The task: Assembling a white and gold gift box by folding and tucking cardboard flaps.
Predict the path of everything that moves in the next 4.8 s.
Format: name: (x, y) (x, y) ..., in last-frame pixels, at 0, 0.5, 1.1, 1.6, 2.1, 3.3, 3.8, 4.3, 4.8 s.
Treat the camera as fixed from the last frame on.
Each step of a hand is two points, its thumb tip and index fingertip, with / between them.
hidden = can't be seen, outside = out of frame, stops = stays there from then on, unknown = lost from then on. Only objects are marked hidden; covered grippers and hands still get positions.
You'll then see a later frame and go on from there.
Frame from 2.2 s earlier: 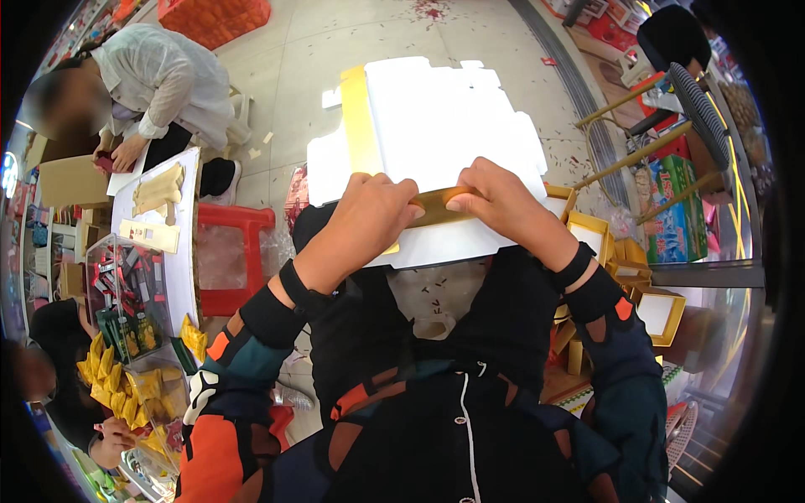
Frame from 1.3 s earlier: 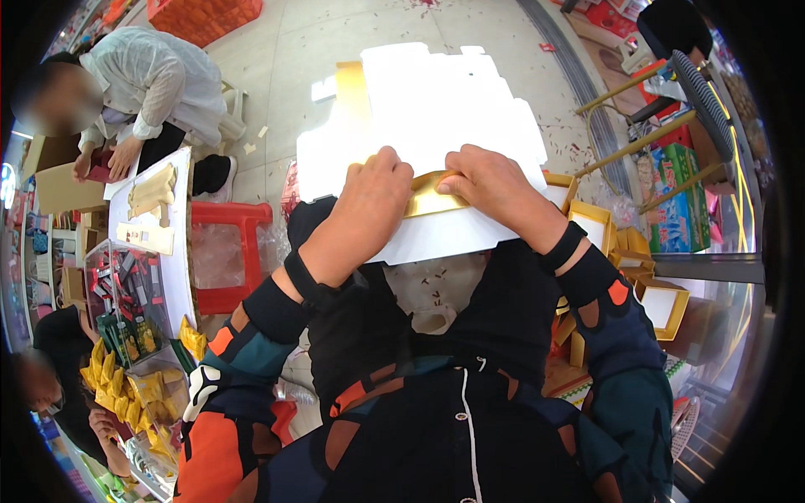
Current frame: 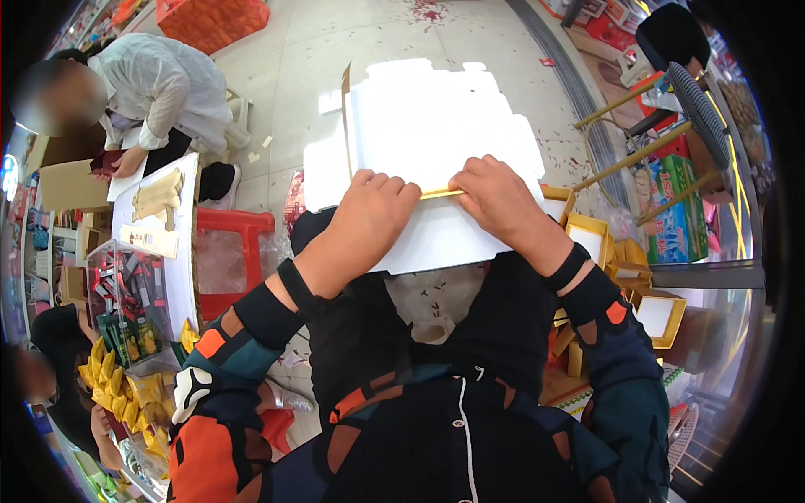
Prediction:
white and gold cardboard gift box: (418, 138) (412, 131) (408, 134) (415, 131) (422, 122) (426, 174) (430, 156) (421, 149) (419, 148)
left hand: (401, 209)/(407, 199) (398, 187)/(405, 162) (448, 242)/(434, 189) (413, 249)/(392, 205) (399, 188)/(398, 171) (394, 275)/(419, 231) (388, 242)/(406, 226) (404, 207)/(389, 205) (401, 201)/(390, 198)
right hand: (460, 199)/(456, 188) (447, 177)/(462, 158) (451, 187)/(470, 152) (486, 173)/(503, 139) (524, 134)/(529, 129) (465, 298)/(461, 239) (471, 259)/(468, 225) (453, 210)/(462, 199) (450, 202)/(458, 194)

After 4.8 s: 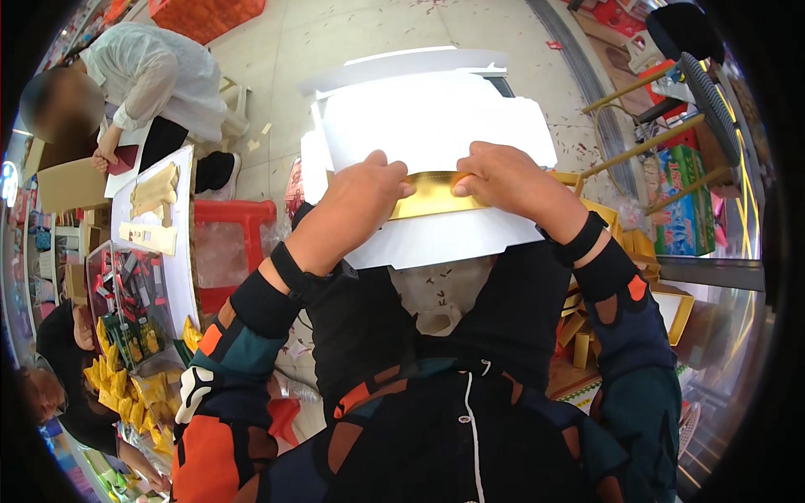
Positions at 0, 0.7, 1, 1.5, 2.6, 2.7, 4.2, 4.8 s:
white and gold cardboard gift box: (425, 133) (428, 130) (425, 131) (424, 133) (414, 119) (419, 118) (426, 132) (433, 190)
left hand: (407, 189)/(395, 186) (407, 193)/(393, 186) (407, 193)/(391, 185) (412, 212)/(407, 188) (392, 177)/(382, 156) (391, 173)/(383, 147) (403, 183)/(399, 172) (354, 198)/(375, 172)
right hand: (458, 191)/(466, 181) (454, 193)/(468, 176) (457, 192)/(472, 177) (460, 188)/(474, 166) (456, 165)/(462, 150) (457, 165)/(464, 142) (540, 162)/(539, 142) (492, 229)/(482, 212)

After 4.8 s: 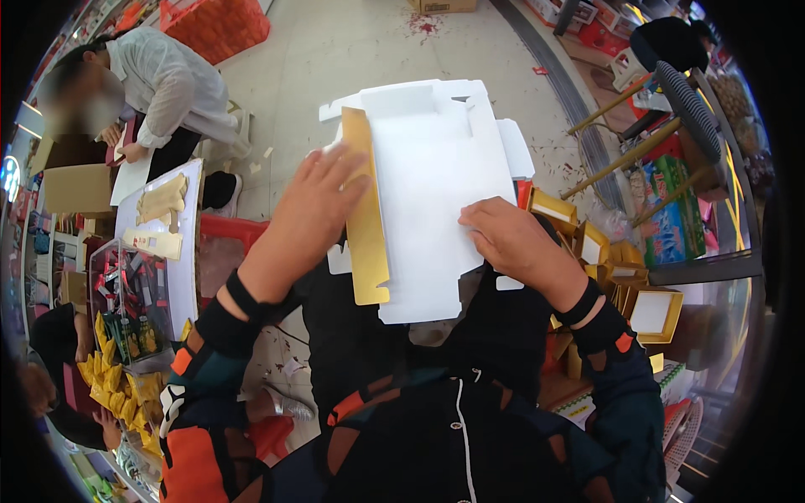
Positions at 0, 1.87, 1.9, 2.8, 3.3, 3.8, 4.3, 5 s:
white and gold cardboard gift box: (421, 201) (433, 148) (433, 148) (429, 144) (428, 136) (431, 136) (424, 137) (424, 131)
left hand: (351, 209)/(369, 185) (420, 205)/(405, 199) (420, 206)/(406, 198) (414, 219)/(415, 206) (411, 192)/(408, 178) (415, 207)/(435, 191) (393, 209)/(416, 193) (403, 204)/(418, 185)
right hand: (476, 236)/(466, 221) (462, 208)/(471, 197) (462, 208)/(471, 196) (461, 219)/(463, 198) (458, 185)/(470, 176) (465, 187)/(473, 162) (470, 221)/(465, 190) (462, 209)/(463, 188)

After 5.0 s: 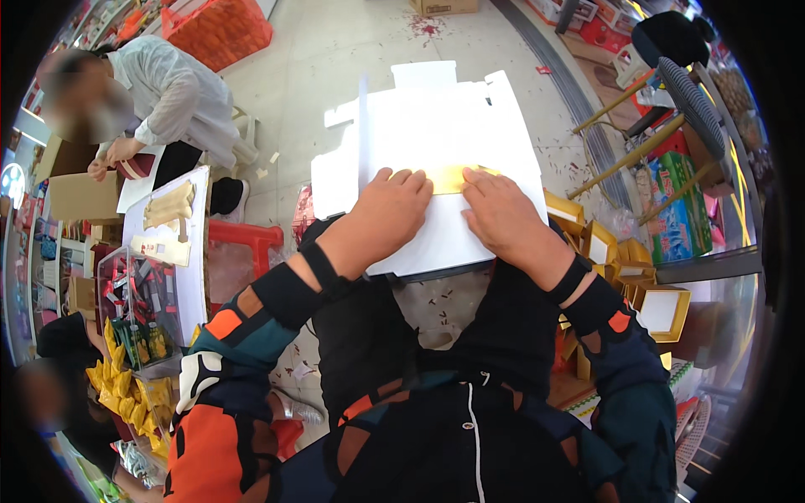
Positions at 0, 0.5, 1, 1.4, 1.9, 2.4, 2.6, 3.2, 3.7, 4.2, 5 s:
white and gold cardboard gift box: (430, 136) (439, 134) (429, 138) (418, 163) (417, 171) (425, 162) (426, 160) (426, 174) stops
left hand: (411, 209)/(426, 190) (365, 191)/(364, 154) (425, 169)/(400, 140) (438, 266)/(444, 244) (347, 174)/(350, 161) (384, 188)/(374, 162) (384, 186)/(373, 154) (399, 200)/(393, 188) (407, 211)/(397, 206) (392, 237)/(397, 210) (409, 210)/(395, 202)
right hand: (469, 213)/(470, 192) (541, 180)/(540, 158) (524, 147)/(520, 135) (482, 173)/(478, 171) (467, 183)/(497, 162) (473, 169)/(484, 143) (470, 168)/(469, 141) (478, 202)/(463, 177) (487, 232)/(464, 193) (460, 206)/(467, 202) (457, 203)/(476, 206)

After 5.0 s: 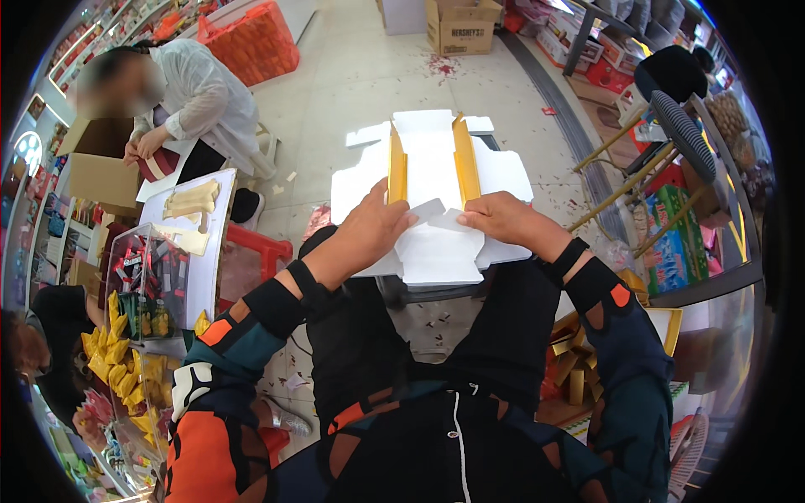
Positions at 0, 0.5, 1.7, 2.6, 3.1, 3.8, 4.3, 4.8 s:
left hand: (415, 221)/(403, 215) (422, 207)/(409, 210) (422, 225)/(407, 224) (519, 249)/(491, 208) (530, 269)/(525, 264) (534, 267)/(517, 263) (346, 114)/(385, 129) (318, 128)/(356, 131)
right hand: (458, 219)/(475, 224) (455, 222)/(469, 223) (506, 145)/(474, 180) (558, 144)/(525, 140) (527, 138)/(508, 148) (513, 142)/(498, 147) (489, 151)/(482, 162) (482, 158)/(480, 164)

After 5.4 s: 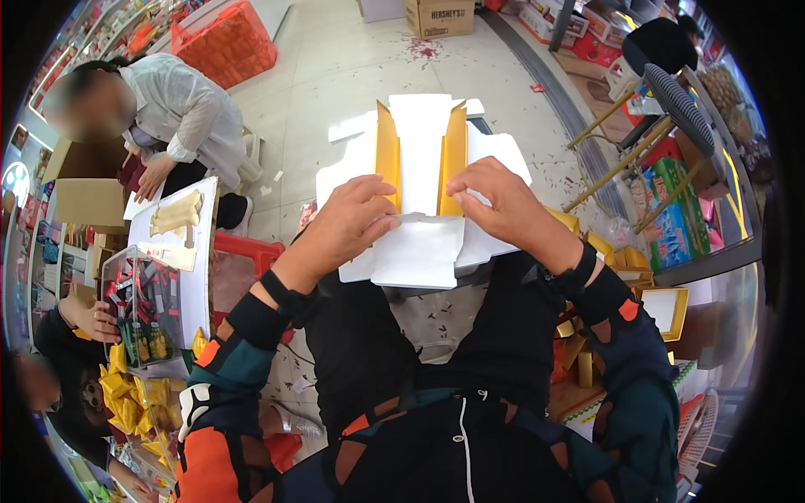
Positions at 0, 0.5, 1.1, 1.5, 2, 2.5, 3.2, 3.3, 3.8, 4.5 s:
left hand: (392, 229)/(393, 209) (411, 226)/(401, 222) (420, 228)/(415, 221) (426, 227)/(417, 222) (424, 228)/(416, 222) (427, 233)/(419, 227) (426, 231)/(418, 225) (429, 233)/(419, 228) (431, 228)/(419, 224) (423, 216)/(416, 200)
right hand: (462, 200)/(453, 193) (450, 223)/(449, 215) (459, 218)/(444, 191) (473, 222)/(458, 197) (471, 232)/(460, 221) (471, 230)/(465, 224) (477, 262)/(452, 212) (478, 254)/(455, 211) (478, 240)/(458, 206) (470, 229)/(461, 211)

